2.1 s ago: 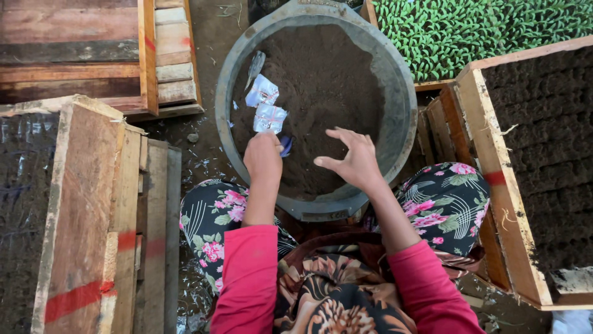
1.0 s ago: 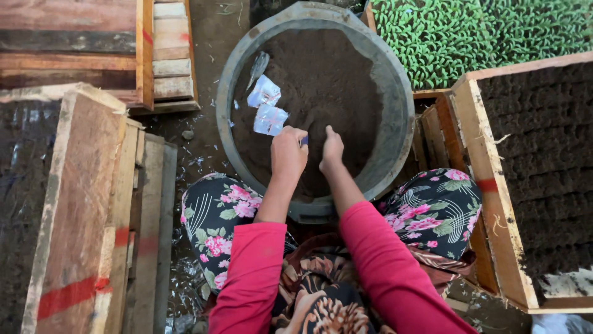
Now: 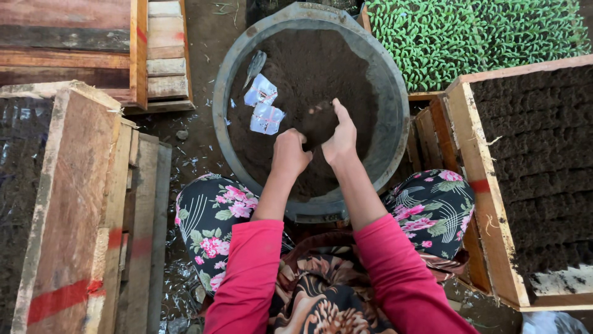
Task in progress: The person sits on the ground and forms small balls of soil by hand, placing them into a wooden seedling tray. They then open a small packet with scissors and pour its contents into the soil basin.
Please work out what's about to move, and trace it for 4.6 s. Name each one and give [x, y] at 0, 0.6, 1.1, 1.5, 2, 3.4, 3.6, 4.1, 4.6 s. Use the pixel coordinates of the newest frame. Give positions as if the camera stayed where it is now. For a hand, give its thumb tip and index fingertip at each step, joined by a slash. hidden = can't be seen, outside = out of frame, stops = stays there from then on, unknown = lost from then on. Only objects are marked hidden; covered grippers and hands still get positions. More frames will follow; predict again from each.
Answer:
small plastic seedling bag: [307, 146] [310, 151] [327, 147] [351, 162] [569, 215] hidden hidden hidden hidden
small plastic seedling bag: hidden hidden hidden [295, 149] hidden [310, 136] [312, 142] [301, 146] [305, 137]
left hand: [307, 153]/[303, 145] [305, 148]/[307, 138] [318, 159]/[319, 126] [348, 175]/[350, 149] [288, 155]/[278, 138] [311, 139]/[305, 141] [303, 137]/[305, 141] [297, 148]/[298, 146] [302, 147]/[301, 136]
right hand: [333, 102]/[325, 99] [313, 155]/[309, 154] [340, 149]/[337, 150] [351, 177]/[356, 142] [544, 215]/[565, 202] [305, 150]/[307, 140] [314, 141]/[315, 140] [332, 114]/[337, 115] [339, 107]/[328, 108]

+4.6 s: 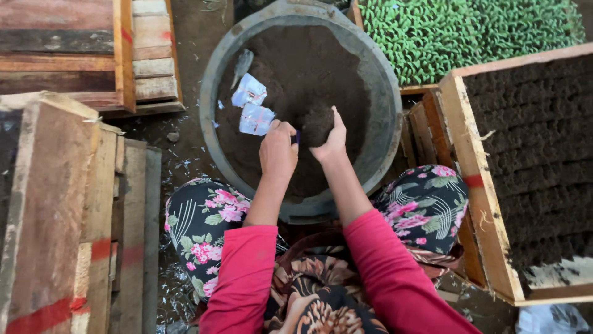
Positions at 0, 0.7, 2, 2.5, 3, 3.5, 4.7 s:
small plastic seedling bag: [296, 137] [298, 146] [357, 159] outside outside hidden hidden
small plastic seedling bag: hidden hidden [291, 152] [285, 150] [280, 148] [276, 147] [293, 144]
left hand: [294, 146]/[292, 136] [300, 151]/[296, 141] [343, 175]/[351, 136] [276, 152]/[268, 140] [284, 143]/[276, 146] [275, 144]/[267, 146] [291, 148]/[291, 143]
right hand: [330, 104]/[319, 106] [332, 101]/[328, 93] [345, 172]/[348, 148] outside outside [466, 163]/[493, 141] [317, 132]/[324, 136]

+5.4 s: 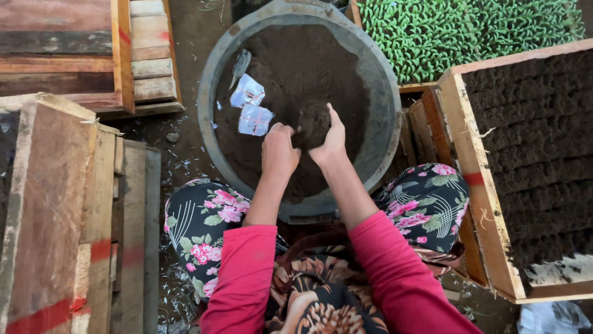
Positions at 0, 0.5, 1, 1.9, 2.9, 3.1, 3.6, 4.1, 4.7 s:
small plastic seedling bag: [296, 139] [298, 144] [302, 144] [337, 154] outside outside hidden hidden hidden
small plastic seedling bag: hidden hidden hidden [283, 150] hidden hidden [283, 136] [297, 137] [293, 146]
left hand: [297, 150]/[293, 134] [301, 152]/[294, 142] [299, 151]/[297, 139] [337, 171]/[336, 132] [279, 153]/[277, 149] [274, 151]/[275, 150] [289, 141]/[273, 148] [296, 135]/[296, 140] [286, 141]/[291, 144]
right hand: [324, 104]/[312, 106] [325, 95]/[315, 98] [313, 153]/[306, 147] [336, 168]/[337, 136] outside outside [504, 145]/[517, 123] [297, 145]/[298, 140] [308, 132]/[314, 136]

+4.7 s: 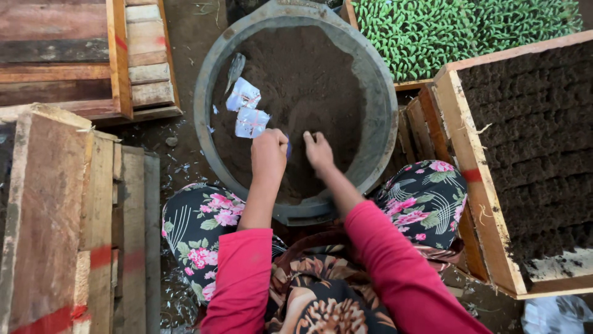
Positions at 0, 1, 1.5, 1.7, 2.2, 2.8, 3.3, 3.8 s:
small plastic seedling bag: [288, 148] [296, 143] [293, 141] [296, 143] [298, 148] [346, 157] outside outside
left hand: [282, 143]/[286, 146] [296, 153]/[291, 143] [292, 150]/[287, 139] [294, 149]/[290, 138] [295, 158]/[295, 134] [332, 174]/[335, 131] [270, 155]/[268, 150] [270, 153]/[271, 151]
right hand: [304, 133]/[311, 137] [321, 96]/[310, 97] [303, 128]/[296, 125] [305, 150]/[295, 147] [313, 148]/[307, 146] [343, 165]/[344, 144] outside outside

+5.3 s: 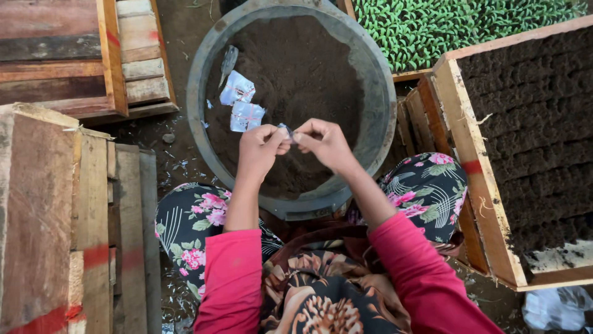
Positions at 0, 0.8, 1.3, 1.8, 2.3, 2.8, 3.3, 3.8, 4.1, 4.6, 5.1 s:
small plastic seedling bag: [287, 135] [280, 138] [294, 138] [291, 141] [294, 142] [314, 148] [443, 160] outside outside hidden hidden
small plastic seedling bag: hidden hidden hidden hidden hidden hidden hidden hidden hidden [268, 146] [284, 132]
left hand: [285, 130]/[288, 138] [277, 142]/[279, 133] [291, 147]/[289, 138] [293, 148]/[288, 138] [289, 144]/[289, 130] [312, 162]/[312, 149] [295, 149]/[290, 124] [267, 151]/[269, 153] [268, 148]/[267, 146] [265, 144]/[266, 141] [287, 134]/[285, 138]
right hand: [296, 138]/[295, 134] [306, 108]/[304, 117] [316, 95]/[306, 94] [308, 101]/[300, 97] [302, 148]/[295, 145] [330, 151]/[325, 137] [430, 166]/[442, 146] outside outside [514, 135]/[535, 116] [286, 147]/[286, 134]

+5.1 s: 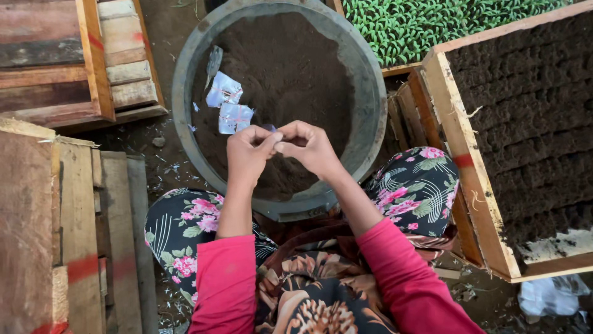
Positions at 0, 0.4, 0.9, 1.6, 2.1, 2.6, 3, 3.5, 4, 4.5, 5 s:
small plastic seedling bag: [272, 133] [283, 133] [278, 137] [284, 140] [279, 139] [282, 137] [285, 143] [349, 150] outside outside hidden
left hand: [276, 134]/[274, 138] [278, 137]/[273, 134] [275, 140]/[280, 134] [283, 147]/[277, 138] [278, 143]/[275, 132] [276, 141]/[276, 128] [293, 156]/[289, 135] [326, 165]/[326, 124] [261, 155]/[257, 147] [256, 151]/[261, 151] [257, 144]/[257, 143]
right hand: [275, 147]/[275, 134] [321, 103]/[324, 94] [299, 114]/[313, 118] [305, 84]/[289, 85] [290, 102]/[277, 107] [291, 142]/[285, 137] [303, 140]/[297, 140] [342, 157]/[343, 137] outside outside [459, 120]/[466, 103]

